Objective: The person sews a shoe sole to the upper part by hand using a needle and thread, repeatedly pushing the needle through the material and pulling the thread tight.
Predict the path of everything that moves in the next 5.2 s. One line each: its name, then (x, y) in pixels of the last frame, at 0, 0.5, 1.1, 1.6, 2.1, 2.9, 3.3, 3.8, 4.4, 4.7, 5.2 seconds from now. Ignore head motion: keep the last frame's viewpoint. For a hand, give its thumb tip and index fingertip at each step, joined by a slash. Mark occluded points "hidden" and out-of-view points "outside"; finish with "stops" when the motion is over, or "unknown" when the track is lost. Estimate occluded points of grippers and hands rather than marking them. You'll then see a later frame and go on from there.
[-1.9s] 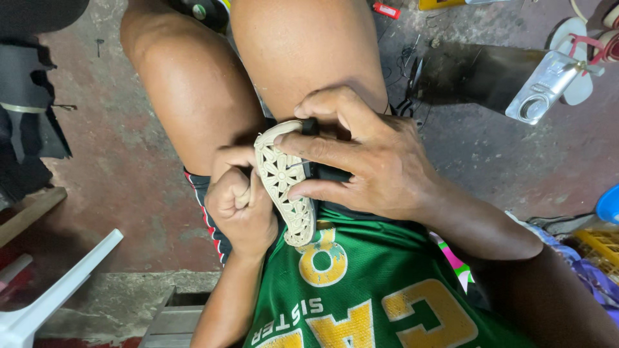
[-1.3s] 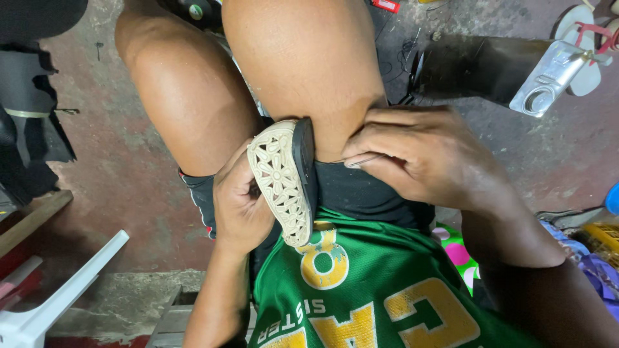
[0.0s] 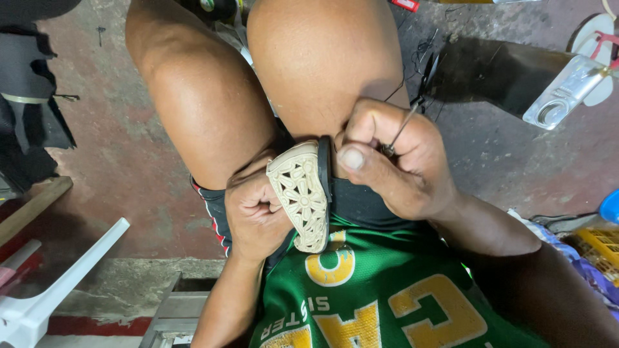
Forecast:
cream cut-out shoe with black sole: (304, 191) (298, 180) (294, 190) (294, 188) (295, 176) (306, 182) (311, 185) (313, 186) (318, 184) stops
wooden-handled sewing awl: (390, 150) (375, 166) (444, 144) (332, 182) (343, 171) (349, 175) (353, 171) (356, 174) (353, 174) (350, 169) (376, 163)
black thread: (392, 95) (401, 87) (374, 122) (379, 131) (379, 131) (379, 131) (379, 131) (379, 131) hidden hidden hidden
left hand: (313, 194)/(289, 200) (297, 172)/(288, 164) (268, 173)/(273, 159) (274, 173)/(276, 161) (290, 168)/(292, 137) (317, 180)/(313, 155) (313, 179)/(316, 153) (321, 171)/(322, 152) (320, 171)/(319, 154) (320, 166)/(320, 153) (295, 179)/(295, 163)
right hand: (348, 156)/(367, 170) (381, 135)/(358, 149) (452, 119)/(438, 99) (331, 181)/(312, 169) (345, 176)/(320, 154) (358, 173)/(338, 163) (367, 176)/(349, 165) (368, 176)/(349, 167) (366, 176)/(361, 170) (354, 167)/(360, 167) (364, 161)/(363, 155)

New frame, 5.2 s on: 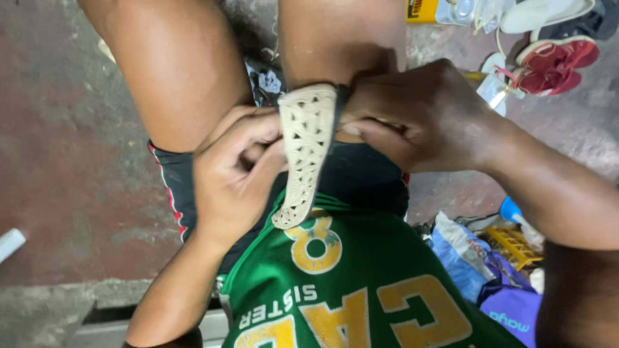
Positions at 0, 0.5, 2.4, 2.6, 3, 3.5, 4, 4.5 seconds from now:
cream cut-out shoe with black sole: (308, 150) (318, 149) (314, 122) (319, 122) (297, 157) (299, 160) (290, 164) (294, 166)
wooden-handled sewing awl: (366, 126) (397, 114) hidden hidden (342, 128) (361, 130) (337, 132) (365, 126)
black thread: hidden (162, 139) (170, 139) (170, 133) (176, 134) (189, 136) (201, 132) (225, 129)
left hand: (278, 144)/(280, 127) (76, 163)/(10, 135) (308, 121)/(313, 113) (313, 124)/(313, 116) (293, 144)/(301, 122) (296, 140)/(301, 139) (310, 143)/(304, 110) (281, 133)/(285, 106)
right hand: (354, 125)/(354, 118) (368, 120)/(371, 113) unknown

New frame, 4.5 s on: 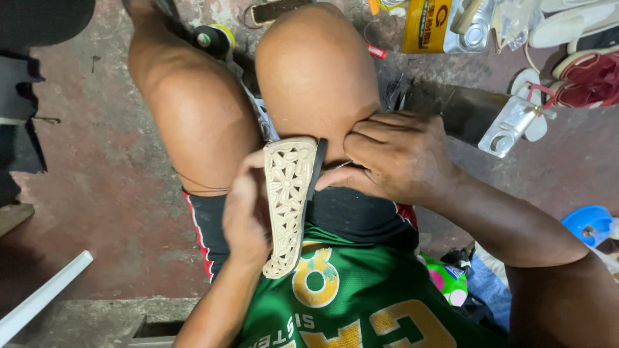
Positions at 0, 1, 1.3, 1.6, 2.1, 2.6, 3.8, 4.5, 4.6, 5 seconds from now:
cream cut-out shoe with black sole: (290, 201) (307, 189) (318, 184) (309, 193) (309, 193) (309, 193) (309, 193) (283, 204) (277, 205) (245, 214)
wooden-handled sewing awl: (351, 163) (391, 163) (366, 179) (340, 186) (422, 179) (354, 189) (340, 183) (352, 171) (345, 171) (309, 171)
black thread: (208, 186) (347, 163) (358, 160) (319, 184) (356, 192) (326, 192) (337, 169) (329, 169) (325, 169) (294, 169)
left hand: (277, 173)/(282, 148) (343, 208)/(317, 177) (342, 173)/(340, 160) (297, 180)/(288, 161) (337, 206)/(363, 153) (338, 203)/(316, 123) (321, 198)/(298, 140) (243, 203)/(246, 201) (216, 206)/(223, 205) (242, 192)/(234, 194)
right hand: (323, 183)/(362, 156) (372, 165)/(403, 160) (355, 191)/(368, 172) (326, 188)/(334, 172) (385, 197)/(386, 198) (330, 186)/(337, 176) (348, 173)/(339, 146) (309, 194)/(297, 138) (302, 196)/(291, 138) (272, 199)/(258, 143)

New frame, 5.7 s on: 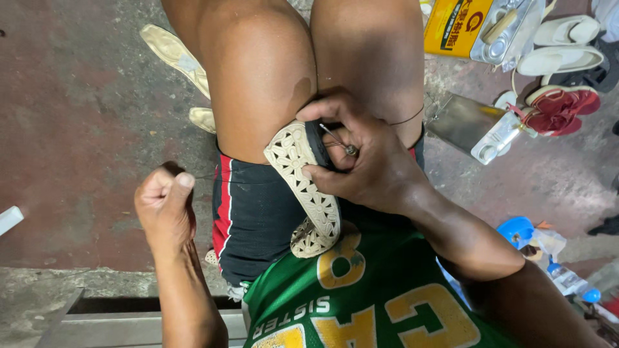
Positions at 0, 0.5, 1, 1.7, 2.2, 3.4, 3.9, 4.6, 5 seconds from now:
cream cut-out shoe with black sole: (308, 184) (348, 179) (344, 174) (344, 175) (325, 170) (342, 186) (340, 169) (403, 154) (367, 184)
wooden-handled sewing awl: (349, 150) (392, 143) (405, 161) (371, 132) (367, 133) hidden hidden hidden (531, 181)
black thread: (334, 143) (385, 131) (388, 119) (415, 105) (360, 122) hidden hidden hidden (471, 137)
left hand: (186, 173)/(175, 195) (291, 165)/(280, 139) (321, 146)/(298, 165) (286, 157)/(275, 185) (297, 157)/(293, 142) (330, 167)/(297, 176) (334, 152)/(304, 166) (403, 143)/(389, 132) (333, 143)/(351, 105)
right hand: (312, 173)/(309, 118) (343, 159)/(356, 104) (376, 192)/(390, 91) (335, 169)/(347, 104) (360, 140)/(368, 128) (404, 143)/(401, 159) unknown

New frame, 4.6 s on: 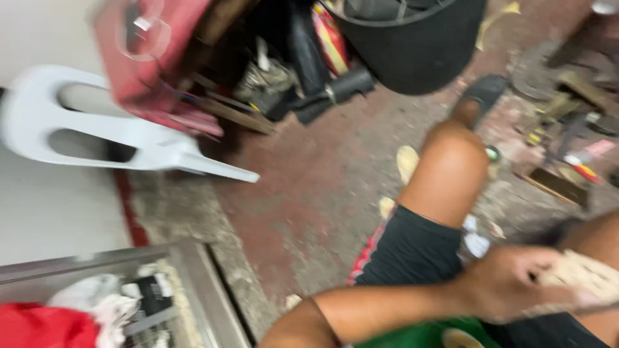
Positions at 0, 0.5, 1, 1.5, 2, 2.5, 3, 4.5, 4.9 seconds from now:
cream cut-out shoe with black sole: (573, 282) (515, 268) (511, 286) (521, 270) (512, 257) (516, 261) (520, 265) (536, 267) (535, 264)
wooden-handled sewing awl: hidden outside (586, 338) (595, 319) (589, 290) (589, 291) (593, 290) (572, 294) (565, 287)
left hand: (575, 291)/(561, 282) (508, 239)/(541, 229) (520, 251)/(556, 247) (519, 239)/(546, 240) (521, 252)/(535, 238) (528, 268)/(539, 250) (535, 273)/(548, 256) (549, 273)/(571, 259) (576, 272)/(595, 254)
right hand: (605, 280)/(589, 291) outside (587, 341)/(596, 313) (573, 301)/(580, 270) (586, 296)/(589, 266) (596, 298)/(589, 275) (601, 296)/(596, 279) (582, 312)/(578, 289) (587, 300)/(589, 297)

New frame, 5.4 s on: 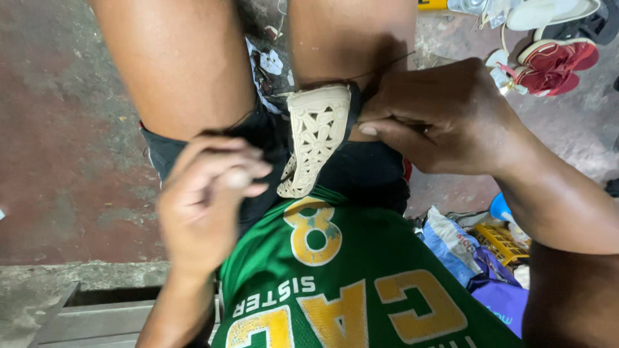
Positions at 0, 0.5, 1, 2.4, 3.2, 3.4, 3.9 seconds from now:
cream cut-out shoe with black sole: (317, 135) (326, 136) (327, 138) (316, 134) (317, 145) (320, 138) (290, 132)
wooden-handled sewing awl: (382, 123) (409, 111) (413, 107) (374, 122) (383, 115) (385, 121) (424, 108)
black thread: (382, 68) (375, 70) (351, 77) (366, 71) (358, 93) (347, 131) (347, 120)
left hand: (234, 172)/(243, 167) (84, 163)/(41, 149) (230, 165)/(240, 164) (308, 125)/(308, 119) (308, 144)/(314, 123) (347, 169)/(311, 111) (332, 154)/(266, 110)
right hand: (369, 130)/(372, 122) (387, 114)/(389, 109) (384, 116)/(384, 107) (385, 122)/(382, 111) (358, 141)/(404, 111) (364, 143)/(397, 120) (410, 109)/(451, 108)

